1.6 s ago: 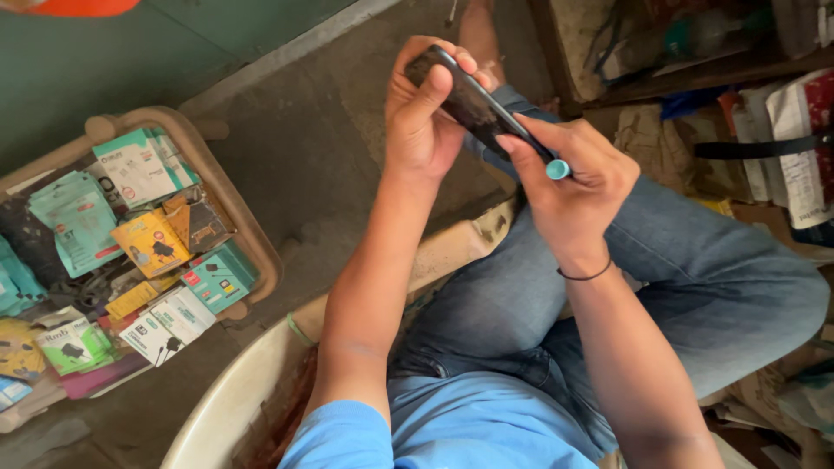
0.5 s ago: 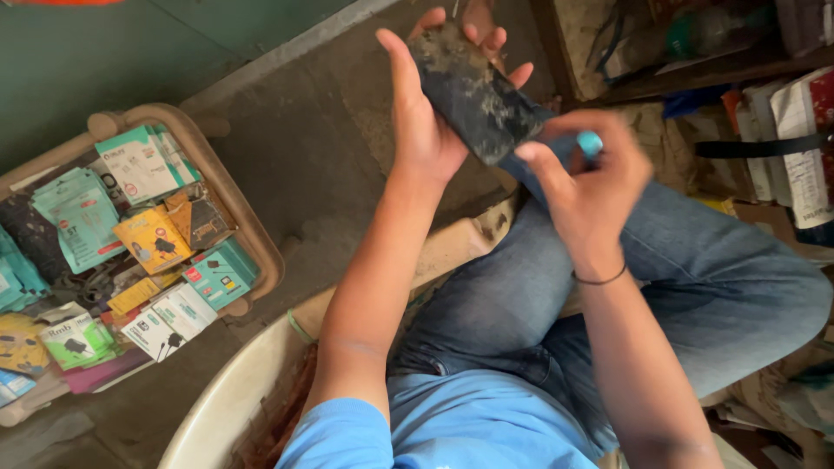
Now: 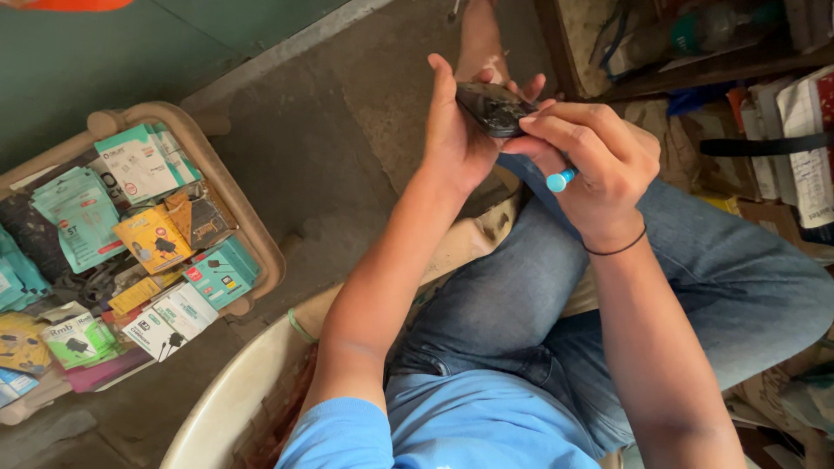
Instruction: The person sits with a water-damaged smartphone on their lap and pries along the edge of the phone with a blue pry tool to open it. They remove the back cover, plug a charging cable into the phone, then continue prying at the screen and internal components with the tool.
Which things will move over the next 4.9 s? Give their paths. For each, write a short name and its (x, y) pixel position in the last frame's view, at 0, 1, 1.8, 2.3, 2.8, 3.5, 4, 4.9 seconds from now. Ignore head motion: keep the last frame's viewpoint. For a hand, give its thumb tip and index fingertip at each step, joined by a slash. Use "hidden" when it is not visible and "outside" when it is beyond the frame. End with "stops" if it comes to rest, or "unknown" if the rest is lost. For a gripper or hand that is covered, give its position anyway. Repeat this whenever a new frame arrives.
cracked black smartphone: (495, 108) (483, 102) (510, 81) (515, 83) (526, 89) (520, 82) (489, 96) (484, 102)
blue screwdriver-style pry tool: (562, 180) (518, 167) (584, 150) (587, 145) (606, 137) (598, 145) (717, 161) (619, 227)
left hand: (426, 53)/(490, 75) (425, 49)/(488, 67) (447, 61)/(480, 66) (480, 82)/(487, 53) (533, 107)/(503, 82) (485, 103)/(497, 42) (408, 75)/(463, 46) (404, 79)/(466, 53)
right hand: (504, 140)/(533, 117) (481, 131)/(499, 110) (531, 97)/(559, 94) (531, 104)/(559, 87) (539, 106)/(576, 90) (534, 105)/(567, 87) (733, 155)/(719, 120) (560, 194)/(594, 182)

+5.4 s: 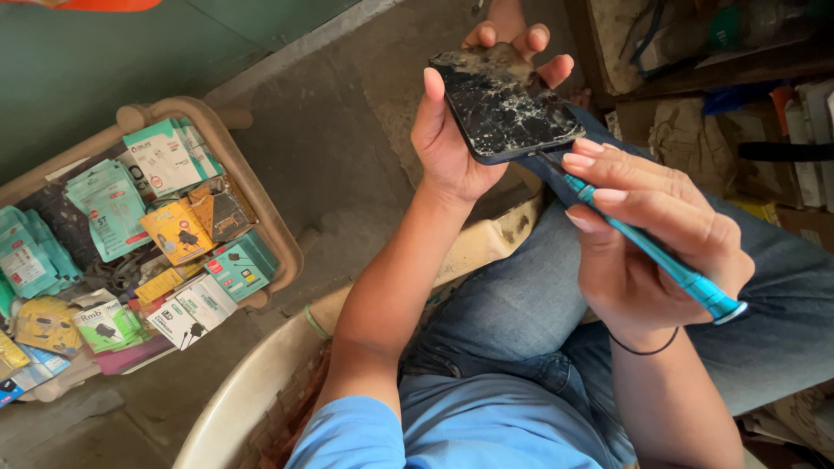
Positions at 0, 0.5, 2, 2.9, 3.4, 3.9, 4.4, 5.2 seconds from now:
cracked black smartphone: (504, 103) (504, 103) (501, 104) (501, 106) (502, 106) (501, 105) (504, 110) (502, 131)
blue screwdriver-style pry tool: (641, 238) (653, 228) (667, 211) (687, 171) (689, 167) (639, 229) (700, 144) (661, 159)
left hand: (424, 79)/(486, 60) (426, 77)/(489, 53) (424, 74)/(491, 53) (429, 76)/(491, 54) (428, 74)/(493, 57) (429, 76)/(493, 55) (427, 75)/(495, 61) (433, 96)/(497, 89)
right hand: (573, 198)/(616, 188) (586, 196)/(635, 183) (593, 186)/(646, 170) (603, 160)/(641, 156) (622, 156)/(659, 154) (566, 187)/(616, 171) (680, 147)/(675, 138) (659, 161)/(643, 164)

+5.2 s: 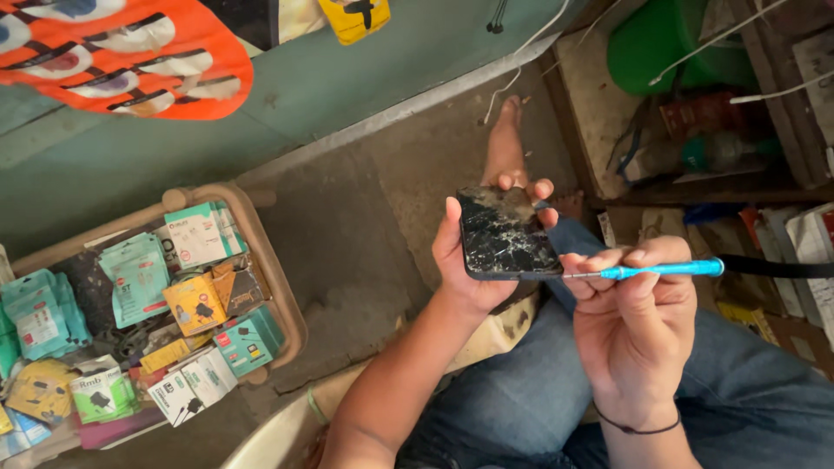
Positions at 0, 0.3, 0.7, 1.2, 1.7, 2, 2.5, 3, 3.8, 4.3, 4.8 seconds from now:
blue screwdriver-style pry tool: (645, 271) (656, 311) (639, 338) (640, 320) (639, 328) (634, 338) (625, 349) (630, 340) (625, 335) (673, 286) (630, 338)
left hand: (446, 200)/(502, 198) (445, 200)/(500, 198) (443, 203)/(496, 197) (443, 200)/(495, 195) (445, 197)/(495, 195) (446, 195)/(496, 192) (444, 196)/(495, 193) (444, 196)/(496, 189) stops
right hand: (643, 273)/(630, 274) (616, 299)/(629, 287) (579, 310)/(608, 298) (596, 301)/(622, 295) (592, 303)/(622, 295) (579, 305)/(612, 291) (565, 306)/(601, 296) (570, 302)/(605, 293) (556, 296)/(593, 283) (615, 276)/(639, 271) (557, 295)/(592, 285)

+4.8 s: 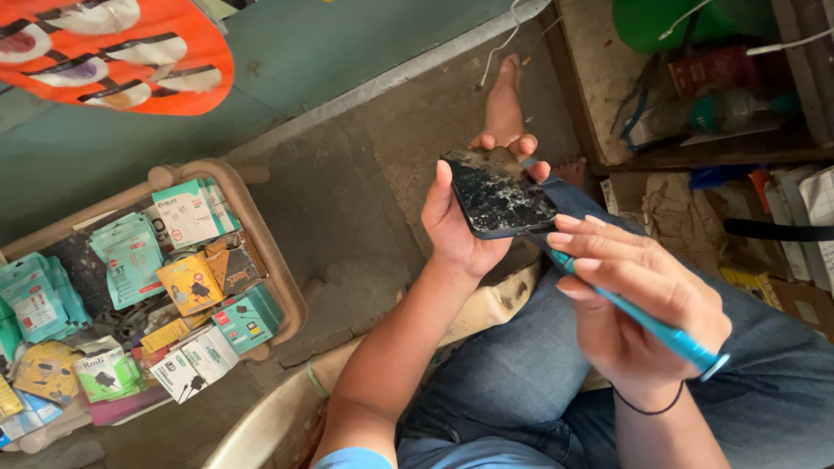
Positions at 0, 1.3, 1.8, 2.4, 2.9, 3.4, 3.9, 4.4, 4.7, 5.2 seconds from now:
cracked black smartphone: (498, 193) (499, 195) (498, 197) (474, 182) (469, 196) (469, 211) (484, 189) (510, 218) (513, 224) (486, 177)
blue screwdriver-style pry tool: (632, 310) (700, 287) (686, 284) (691, 14) (572, 16) (523, 46) (694, 28) (704, 226) (541, 129) (653, 271)
white charging cable: (515, 30) (515, 30) (515, 30) (515, 30) (515, 30) outside outside (551, 224) hidden (526, 300)
left hand: (437, 163)/(489, 153) (436, 166)/(491, 152) (437, 169)/(490, 159) (413, 162)/(466, 131) (411, 173)/(467, 131) (409, 184)/(467, 141) (425, 168)/(476, 105) (450, 192)/(520, 143) (458, 187)/(538, 155) (421, 158)/(479, 103)
right hand: (555, 267)/(593, 255) (629, 274)/(657, 266) (627, 276)/(643, 272) (624, 14)/(638, 23) (505, 3)/outside (483, 40)/(503, 28) (649, 19)/(633, 29) (659, 188)/(644, 226) (505, 156)/(525, 124) (566, 251)/(586, 232)

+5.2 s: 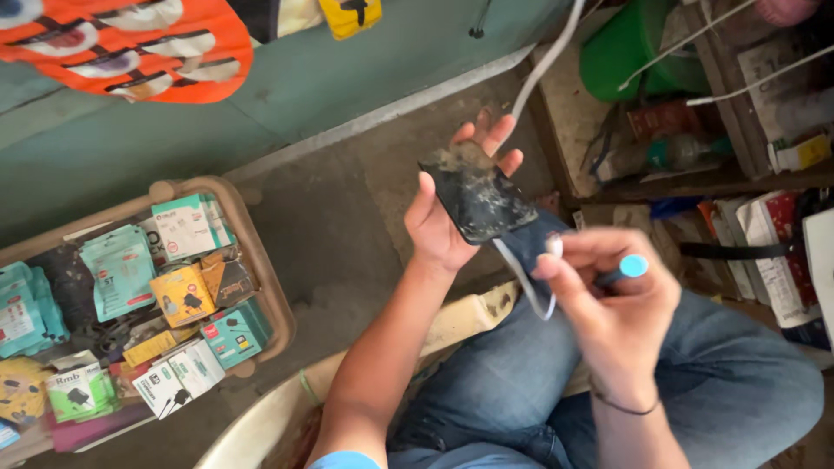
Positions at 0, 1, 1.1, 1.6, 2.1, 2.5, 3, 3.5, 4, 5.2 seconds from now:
cracked black smartphone: (477, 193) (469, 188) (463, 188) (446, 197) (455, 180) (460, 174) (467, 178) (464, 176) (466, 176) (471, 180)
blue screwdriver-style pry tool: (622, 271) (581, 272) (577, 272) (555, 288) (533, 273) (515, 256) stops
white charging cable: (521, 276) (541, 112) (540, 121) (536, 122) (526, 109) (521, 96) stops
left hand: (421, 174)/(472, 130) (412, 181)/(453, 115) (408, 184)/(443, 110) (398, 202)/(431, 111) (398, 175)/(447, 101) (400, 156)/(452, 107) (414, 159)/(464, 110) (412, 158)/(462, 110) (412, 157)/(463, 109) (420, 160)/(471, 115)
right hand: (548, 256)/(565, 239) (519, 259)/(517, 262) (516, 260)/(511, 264) (497, 277)/(493, 277) (489, 266)/(489, 260) (481, 260)/(481, 258) (480, 263)/(481, 261) (481, 261)/(482, 259) (481, 263)/(482, 260) (484, 268)/(487, 265)

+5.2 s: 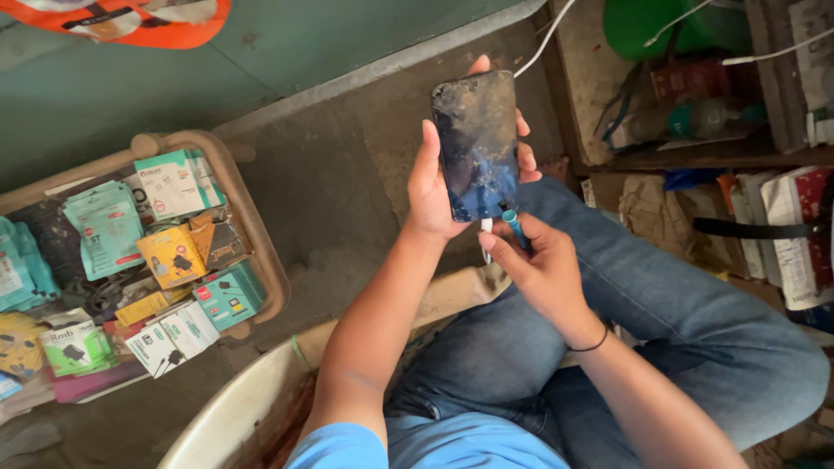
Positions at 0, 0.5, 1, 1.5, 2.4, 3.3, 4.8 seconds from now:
left hand: (420, 122)/(479, 70) (421, 120)/(478, 72) (422, 121)/(478, 74) (423, 121)/(480, 74) (423, 120)/(480, 73) (423, 121)/(482, 73) (427, 138)/(490, 84)

